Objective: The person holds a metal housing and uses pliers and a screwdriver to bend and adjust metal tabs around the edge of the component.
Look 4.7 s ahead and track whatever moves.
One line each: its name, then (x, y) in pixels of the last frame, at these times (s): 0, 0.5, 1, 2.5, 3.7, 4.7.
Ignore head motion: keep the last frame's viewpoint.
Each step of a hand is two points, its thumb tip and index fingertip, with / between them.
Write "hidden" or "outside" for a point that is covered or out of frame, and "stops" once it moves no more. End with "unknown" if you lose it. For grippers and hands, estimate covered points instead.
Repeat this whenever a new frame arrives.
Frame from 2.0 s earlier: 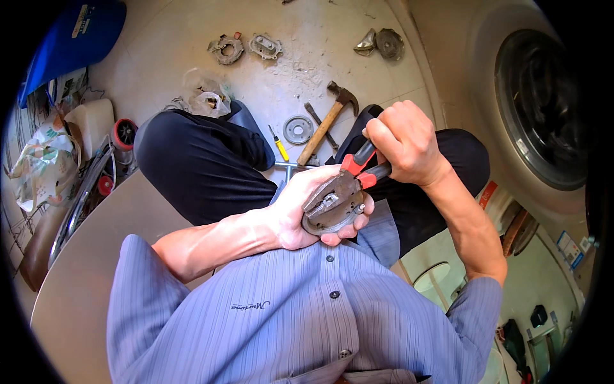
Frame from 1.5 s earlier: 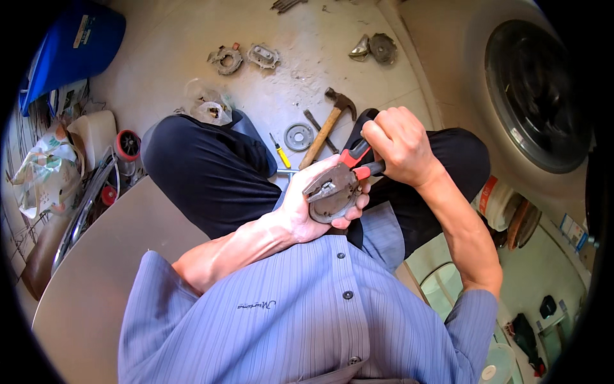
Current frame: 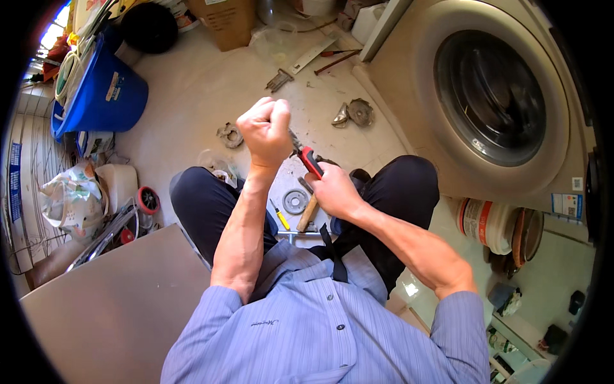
round metal housing: hidden hidden hidden (267, 126) (256, 152) (241, 146)
red and black pliers: (307, 157) (306, 155) (305, 181) (304, 146) (306, 161) (305, 162)
left hand: (281, 105)/(275, 125) (272, 109)/(267, 129) (312, 130)/(299, 144) (257, 81)/(255, 106) (231, 117)/(239, 145) (213, 112)/(221, 138)
right hand: (310, 179)/(312, 180) (314, 172)/(314, 171) (299, 196)/(307, 205) (314, 163)/(318, 158) (313, 174)/(316, 168) (314, 173)/(313, 154)

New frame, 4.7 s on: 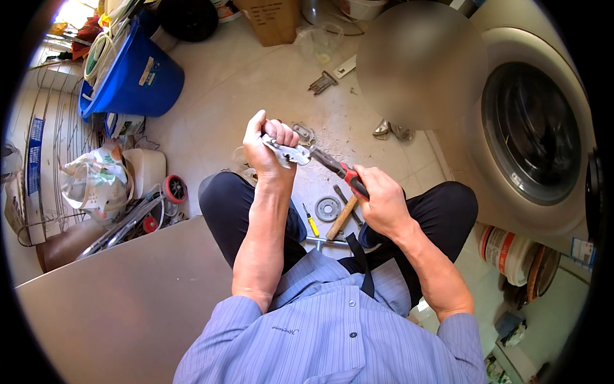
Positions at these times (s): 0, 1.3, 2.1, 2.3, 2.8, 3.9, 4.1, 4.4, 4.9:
round metal housing: (286, 152) (293, 158) (301, 168) (294, 162) (274, 153) (294, 144) (292, 148) (282, 153) (287, 145)
red and black pliers: (349, 176) (355, 172) (357, 186) (353, 181) (336, 171) (352, 177) (339, 175) (344, 186) (342, 189)
left hand: (257, 112)/(265, 142) (289, 113)/(287, 144) (303, 120)/(297, 153) (289, 114)/(290, 147) (262, 109)/(266, 140) (267, 98)/(286, 130) (260, 102)/(283, 136) (241, 101)/(261, 138) (262, 106)/(266, 127)
right hand: (356, 188)/(358, 169) (376, 178)/(375, 152) (373, 179)/(373, 175) (365, 178)/(366, 171) (357, 173)/(353, 159) (365, 183)/(366, 180) (334, 196)/(340, 200) (335, 209)/(332, 207) (334, 209)/(326, 209)

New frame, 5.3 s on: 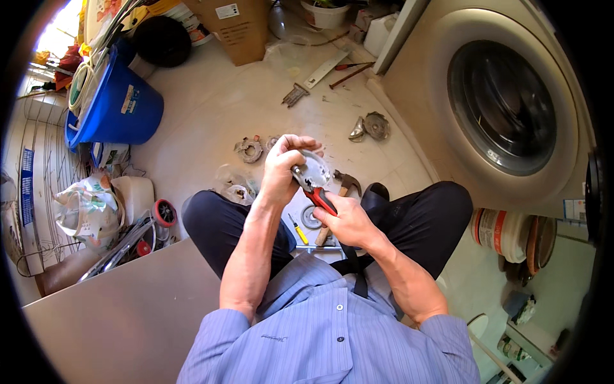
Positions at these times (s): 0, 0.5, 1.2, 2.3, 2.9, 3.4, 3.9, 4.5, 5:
round metal housing: (312, 170) (284, 146) (273, 132) (279, 129) (283, 129) (284, 133) (278, 142) (279, 137) (276, 114)
red and black pliers: (316, 195) (340, 193) (311, 146) (328, 121) (328, 121) (332, 140) (333, 153) (342, 155) (339, 191)
left hand: (300, 156)/(299, 144) (279, 143)/(275, 122) (262, 120)/(267, 114) (274, 122)/(273, 114) (280, 125)/(278, 115) (282, 124)/(282, 118) (283, 133)/(288, 126) (278, 124)/(282, 118) (268, 113)/(273, 102)
right hand: (317, 211)/(322, 208) (342, 203)/(339, 203) (323, 171)/(324, 178) (354, 142)/(353, 124) (355, 141)/(354, 125) (354, 151)/(353, 148) (352, 161)/(353, 155) (350, 166)/(356, 162) (343, 206)/(352, 200)

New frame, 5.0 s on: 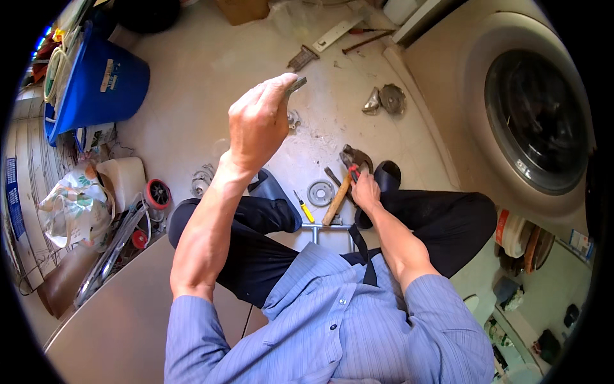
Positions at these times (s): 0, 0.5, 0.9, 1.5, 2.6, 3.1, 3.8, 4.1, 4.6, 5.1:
round metal housing: (294, 88) (289, 78) (291, 107) (303, 109) (304, 133) (302, 135) (301, 138) (308, 131) (308, 138) (315, 136)
yellow-handled screwdriver: (304, 207) (304, 207) (301, 207) (339, 120) (358, 124) (366, 125) (365, 132) (362, 123) (372, 124) (377, 128)
left hand: (283, 86)/(290, 73) (281, 82)/(289, 67) (286, 91)/(284, 82) (298, 94)/(292, 79) (307, 116)/(298, 101) (314, 121)/(303, 103) (317, 130)/(310, 111) (319, 119)/(312, 101) (319, 126)/(314, 109) (326, 122)/(320, 106)
right hand: (353, 180)/(363, 174) (319, 193)/(319, 189) (306, 212)/(307, 211) (333, 124)/(337, 119) (370, 138)/(364, 134) (377, 139)/(370, 130) (373, 145)/(361, 132) (369, 134)/(360, 117) (379, 136)/(369, 120) (384, 141)/(365, 120)

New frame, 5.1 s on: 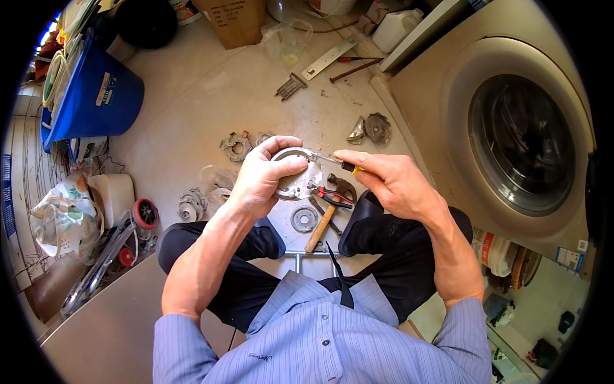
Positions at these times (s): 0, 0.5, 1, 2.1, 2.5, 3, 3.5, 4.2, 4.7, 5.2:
round metal housing: (296, 174) (301, 178) (305, 193) (288, 151) (268, 153) (291, 156) (284, 138) (276, 143) (285, 153) (290, 157)
red and black pliers: (328, 195) (328, 195) (328, 195) (328, 195) (325, 194) (326, 194) (388, 139) (327, 184) (339, 191) (341, 207)
yellow-handled screwdriver: (352, 168) (355, 161) (350, 156) (312, 204) (306, 212) stops
left hand: (306, 161)/(301, 144) (307, 158)/(307, 149) (310, 168)/(308, 161) (276, 131)/(274, 119) (260, 135)/(259, 117) (281, 141)/(283, 127) (281, 137)/(281, 119) (277, 150)/(282, 142) (287, 155)/(292, 148) (298, 166)/(301, 151)
right hand: (361, 178)/(343, 159) (356, 177)/(344, 160) (348, 172)/(343, 151) (331, 194)/(336, 190) (315, 208)/(314, 201) (330, 204)/(332, 196) (365, 153)/(356, 155) (333, 207)/(338, 207) (338, 210)/(339, 202) (329, 224)/(335, 231)

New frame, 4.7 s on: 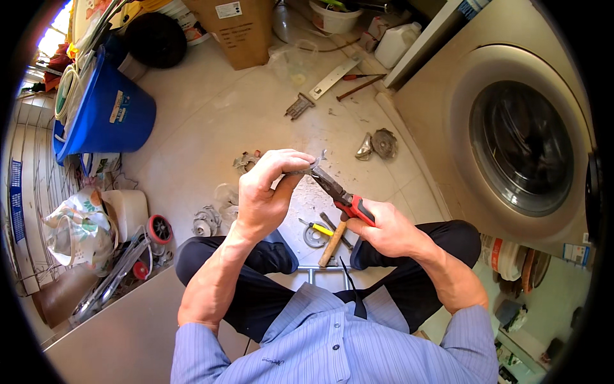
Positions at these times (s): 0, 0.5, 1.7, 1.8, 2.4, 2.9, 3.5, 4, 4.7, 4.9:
round metal housing: (298, 171) (304, 175) (313, 178) (314, 178) (309, 183) (311, 192) (313, 203) (308, 200) (312, 184) (308, 184)
red and black pliers: (349, 204) (376, 229) (366, 210) (365, 209) (410, 207) (366, 197) (355, 181) (340, 192) (345, 199) (344, 205)
left hand: (300, 173)/(305, 167) (310, 183)/(313, 168) (300, 161)/(311, 158) (302, 162)/(313, 160) (299, 160)/(306, 154) (302, 166)/(310, 158) (308, 176)/(317, 170) (304, 175)/(310, 170) (306, 162)/(305, 157) (303, 161)/(302, 156)
right hand: (349, 223)/(350, 216) (340, 236)/(347, 243) (343, 219)/(346, 225) (343, 221)/(349, 226) (353, 214)/(357, 220) (366, 201)/(360, 178) (387, 183)/(378, 158) (376, 182)/(371, 174) (366, 180)/(365, 175) (364, 188)/(362, 180)

